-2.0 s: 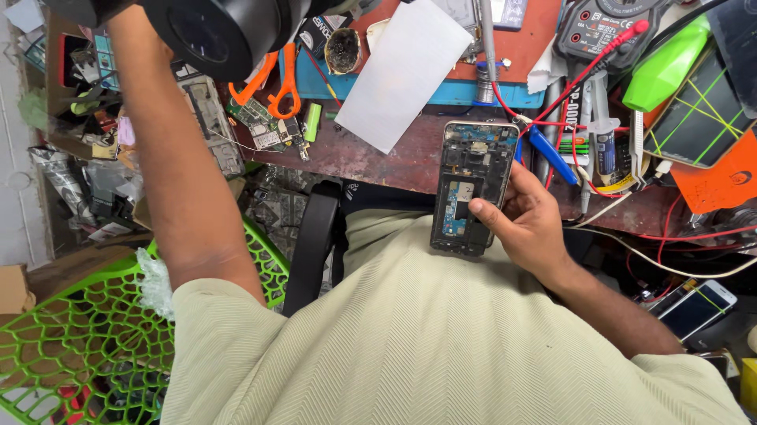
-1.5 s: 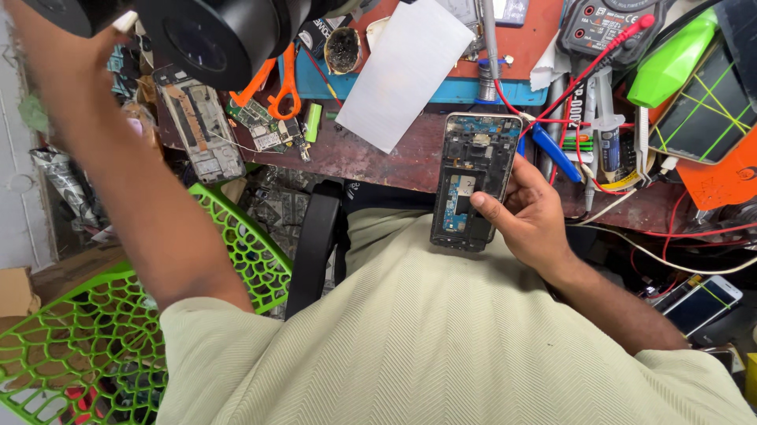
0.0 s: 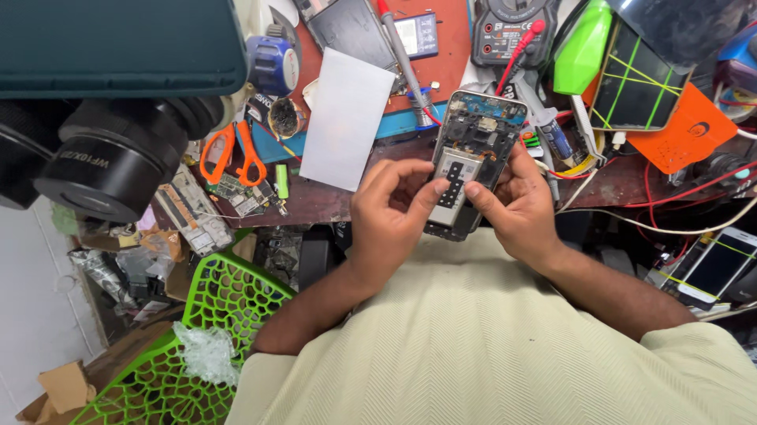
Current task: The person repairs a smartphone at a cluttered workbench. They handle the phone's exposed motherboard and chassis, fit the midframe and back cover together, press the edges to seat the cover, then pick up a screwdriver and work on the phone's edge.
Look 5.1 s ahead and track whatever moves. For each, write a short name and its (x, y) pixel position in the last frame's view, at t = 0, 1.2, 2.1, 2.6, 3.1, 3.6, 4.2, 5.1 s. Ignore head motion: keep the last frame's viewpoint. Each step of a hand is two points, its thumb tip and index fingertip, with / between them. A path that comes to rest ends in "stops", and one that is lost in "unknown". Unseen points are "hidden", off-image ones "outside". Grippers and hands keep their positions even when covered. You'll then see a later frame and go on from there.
black phone midframe chassis: (471, 171) (472, 198) (446, 171) (437, 191) (456, 192) (433, 173) (413, 164) (424, 155)
blue phone motherboard: (491, 116) hidden (479, 150) (472, 156) (491, 168) (459, 174) (462, 165) (594, 127)
silver phone battery with black label: (453, 188) (460, 219) (431, 178) (432, 198) (441, 197) (426, 183) (406, 176) (415, 168)
gold Samsung back cover: (475, 161) (478, 189) (474, 149) (471, 158) (458, 156) (415, 180) stops
left hand: (445, 184)/(430, 167) (463, 218)/(459, 178) (464, 186)/(435, 146) (424, 153)/(436, 149) (428, 156)/(447, 158) (410, 145)/(432, 152) (395, 156)/(397, 134) (434, 170)/(419, 133)
right hand: (471, 187)/(484, 135) (483, 215)/(488, 163) (494, 170)/(498, 140) (494, 168)/(498, 142) (473, 205)/(482, 190) (447, 200)/(461, 176) (464, 183)/(469, 157) (593, 139)/(600, 100)

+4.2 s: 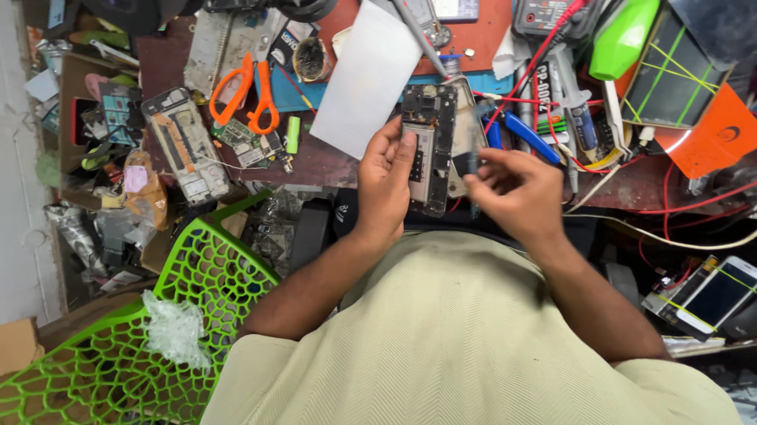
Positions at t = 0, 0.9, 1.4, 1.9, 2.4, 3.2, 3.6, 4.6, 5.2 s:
black phone midframe chassis: (425, 150) (439, 137) (453, 138) (472, 169) (485, 189) (489, 186) (491, 183) (480, 149) (479, 151)
blue phone motherboard: (473, 159) (614, 131) (573, 199) (551, 220) (521, 202) (521, 195) (522, 189) (505, 140) (506, 142)
silver phone battery with black label: (415, 162) (428, 150) (445, 151) (460, 177) (470, 197) (476, 197) (477, 192) (476, 162) (477, 167)
left hand: (407, 138)/(412, 118) (447, 153)/(437, 116) (464, 151)/(460, 126) (443, 126)/(493, 152) (461, 151)/(512, 165) (472, 252)/(497, 142) (477, 247)/(491, 140) (486, 177)/(472, 118) (487, 181)/(475, 130)
right hand: (472, 178)/(481, 152) (612, 142)/(623, 106) (597, 204)/(623, 152) (586, 193)/(593, 180) (545, 188)/(539, 193) (547, 181)/(539, 180) (569, 169)/(572, 145) (527, 203)/(536, 169) (515, 210)/(530, 169)

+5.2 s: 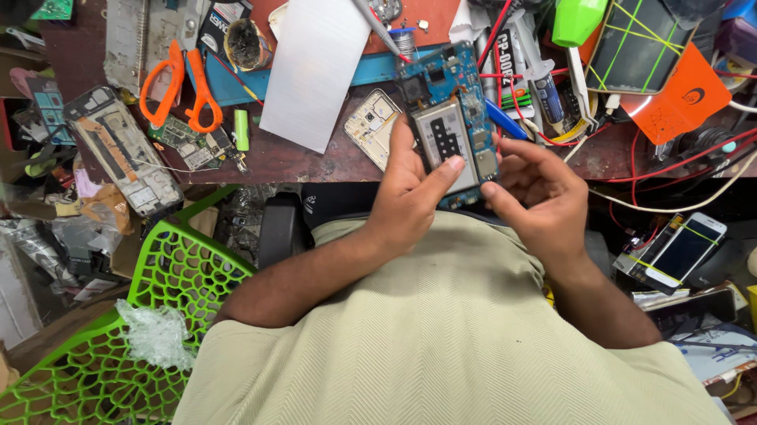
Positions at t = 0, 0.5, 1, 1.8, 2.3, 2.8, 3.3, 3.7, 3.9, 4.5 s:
black phone midframe chassis: (447, 130) (465, 161) (463, 202) (471, 180) (480, 184) (477, 171) (396, 170) (418, 190) (476, 168) (535, 147)
blue phone motherboard: (473, 118) (487, 151) (484, 192) (493, 171) (502, 174) (499, 166) (410, 160) (435, 186) (498, 160) (556, 138)
silver phone battery with black label: (446, 146) (458, 177) (454, 217) (460, 195) (470, 194) (465, 183) (390, 184) (413, 196) (466, 178) (521, 160)
left hand: (457, 162)/(441, 108) (435, 117)/(452, 116) (452, 153)/(456, 157) (473, 187)/(466, 157) (487, 212)/(473, 154) (467, 222)/(456, 154) (381, 164)/(394, 153) (394, 173)/(404, 165) (387, 161)/(401, 155) (396, 187)/(400, 199)
right hand: (488, 187)/(500, 144) (492, 204)/(492, 166) (490, 203)/(483, 186) (498, 189)/(493, 169) (506, 186)/(497, 168) (500, 179)/(494, 164) (424, 179)/(415, 161) (441, 187)/(433, 178) (502, 173)/(496, 164) (563, 151)/(555, 133)

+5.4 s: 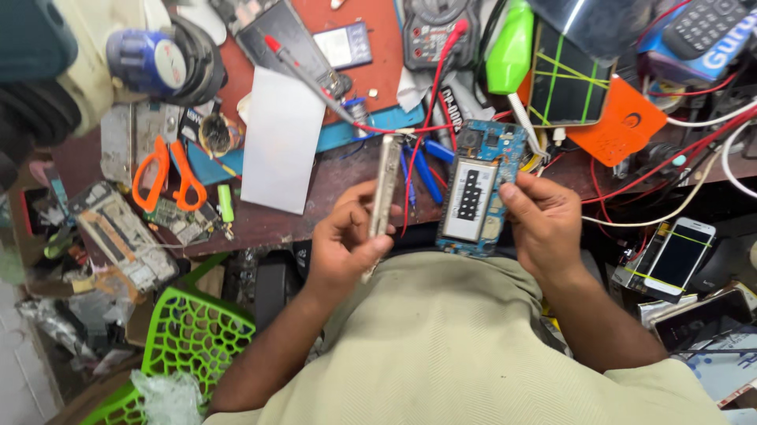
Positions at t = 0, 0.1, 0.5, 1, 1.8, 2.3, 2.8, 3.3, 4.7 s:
gold Samsung back cover: (383, 201) (403, 191) (449, 196) (443, 200) (444, 202) (455, 218) (441, 227) (446, 195) (448, 255)
left hand: (386, 242)/(369, 240) (411, 242)/(380, 237) (465, 240)/(435, 213) (458, 242)/(439, 189) (451, 246)/(447, 188) (430, 228)/(410, 179) (408, 197)/(415, 201) (398, 202)/(400, 199) (444, 268)/(441, 252)
right hand: (507, 191)/(501, 172) (498, 192)/(491, 175) (470, 208)/(462, 185) (458, 219)/(450, 208) (456, 222)/(435, 206) (462, 227)/(448, 211) (454, 242)/(445, 221) (500, 203)/(497, 180) (467, 281)/(469, 251)

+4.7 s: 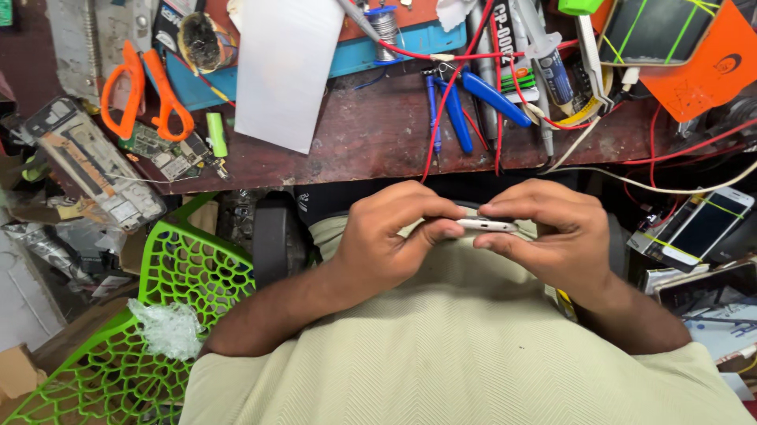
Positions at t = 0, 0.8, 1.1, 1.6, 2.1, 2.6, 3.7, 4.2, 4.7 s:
gold Samsung back cover: (485, 224) (481, 236) (483, 239) (481, 246) (466, 220) (464, 153) (447, 187) (422, 179) (405, 223)
left hand: (462, 229)/(461, 210) (453, 239)/(458, 224) (443, 246)/(458, 228) (454, 248)/(459, 236) (382, 179)/(468, 158) (472, 201)/(448, 126) (470, 232)/(443, 130) (455, 223)/(434, 114) (414, 232)/(429, 155)
right hand: (481, 241)/(488, 209) (469, 245)/(483, 221) (472, 245)/(484, 225) (467, 253)/(483, 233) (480, 297)/(485, 293) (465, 266)/(482, 188) (426, 238)/(416, 198) (411, 241)/(404, 180) outside

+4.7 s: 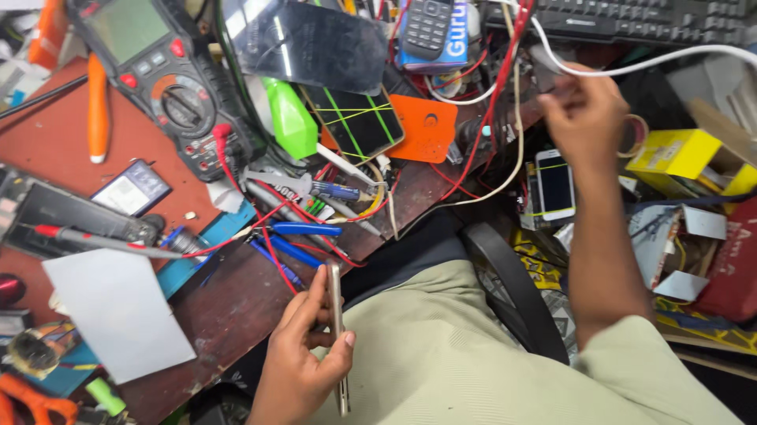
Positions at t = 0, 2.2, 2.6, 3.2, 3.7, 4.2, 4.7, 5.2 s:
black phone midframe chassis: hidden (318, 265) hidden hidden hidden hidden (364, 267) (363, 244)
gold Samsung back cover: (338, 336) (309, 266) (324, 250) (326, 261) (326, 273) (326, 278) (326, 299) (339, 288)
left hand: (351, 339)/(324, 267) (312, 266)/(284, 211) (363, 266)/(259, 224) (402, 308)/(351, 271) (411, 323)/(349, 282) (408, 342)/(341, 294) (391, 373)/(327, 310) (387, 392)/(326, 309)
right hand: (538, 99)/(555, 73) (536, 199)/(571, 171) (373, 284)/(350, 266) (396, 256)/(325, 276) (380, 269)/(323, 266) (380, 270)/(336, 260) (384, 276)/(333, 254) (391, 245)/(339, 256)

